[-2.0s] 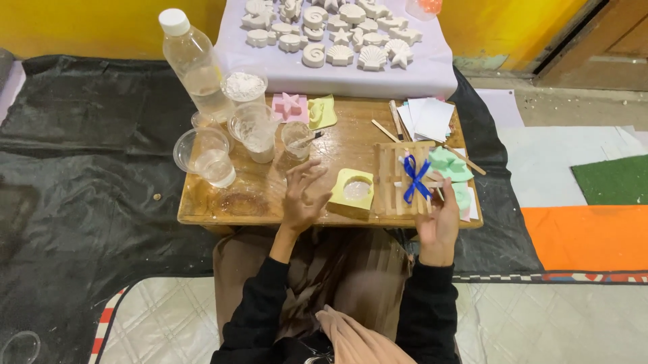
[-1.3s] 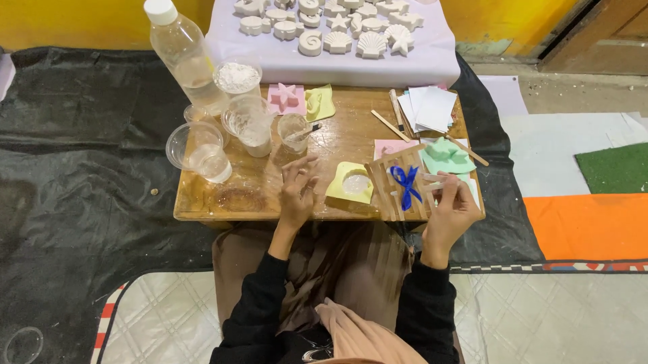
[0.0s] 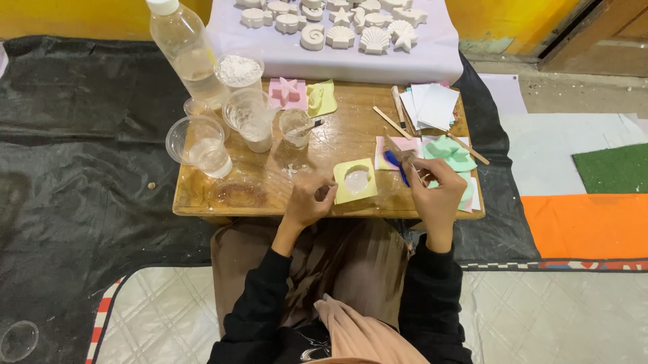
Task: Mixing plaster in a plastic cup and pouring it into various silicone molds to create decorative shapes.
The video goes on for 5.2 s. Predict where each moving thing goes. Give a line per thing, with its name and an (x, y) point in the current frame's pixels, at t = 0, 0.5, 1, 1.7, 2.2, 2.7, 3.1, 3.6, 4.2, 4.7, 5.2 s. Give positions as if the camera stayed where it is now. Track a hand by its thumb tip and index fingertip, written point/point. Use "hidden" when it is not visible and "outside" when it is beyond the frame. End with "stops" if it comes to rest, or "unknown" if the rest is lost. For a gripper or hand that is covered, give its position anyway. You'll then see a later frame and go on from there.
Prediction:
cardboard fan with blue bow: (398, 162) (383, 170) (384, 172) (387, 177) (380, 185) (386, 188) (405, 177) (400, 173) (371, 189) (376, 181) (401, 171)
yellow silicone mold with plaster: (355, 181) (357, 189) (358, 192) (359, 192) (358, 195) (358, 197) (362, 185) (360, 189) (355, 193) (359, 195) (360, 190)
left hand: (339, 188)/(335, 186) (335, 180)/(337, 173) (343, 191)/(341, 183) (342, 187)/(337, 184) (343, 186)/(344, 177) (349, 170)/(346, 159) (344, 178)/(342, 174) (338, 188)/(337, 185) (350, 187)/(344, 184) (343, 183)/(339, 181) (344, 177)/(342, 173)
right hand: (407, 162)/(410, 166) (397, 165)/(402, 173) (405, 167)/(410, 174) (404, 175)/(409, 177) (398, 186)/(407, 184) (406, 185)/(414, 186) (417, 178)/(422, 179) (414, 176)/(413, 176) (394, 183)/(400, 180) (398, 180)/(402, 178) (422, 173)/(425, 170)

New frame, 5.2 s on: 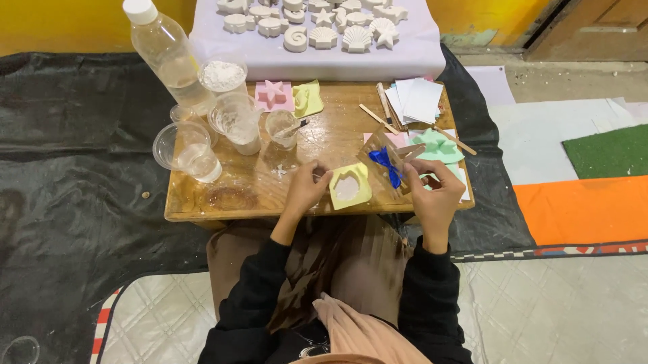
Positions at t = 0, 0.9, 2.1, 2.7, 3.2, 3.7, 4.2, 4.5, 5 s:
cardboard fan with blue bow: (386, 164) (363, 173) (362, 172) (378, 165) (358, 178) (364, 172) (376, 165) (369, 165) (357, 169)
left hand: (334, 174)/(331, 171) (333, 179)/(327, 181) (327, 176)/(321, 168) (329, 178)/(328, 179) (329, 178)/(328, 177) (330, 175)/(319, 184) (325, 178)/(319, 177) (320, 177)/(316, 181) (325, 181)/(325, 177)
right hand: (407, 165)/(409, 161) (386, 169)/(389, 168) (384, 174)/(387, 174) (395, 170)/(393, 169) (382, 178)/(386, 175) (384, 173)/(382, 173) (394, 168)/(392, 168) (390, 166)/(391, 168) (384, 170)/(388, 169)

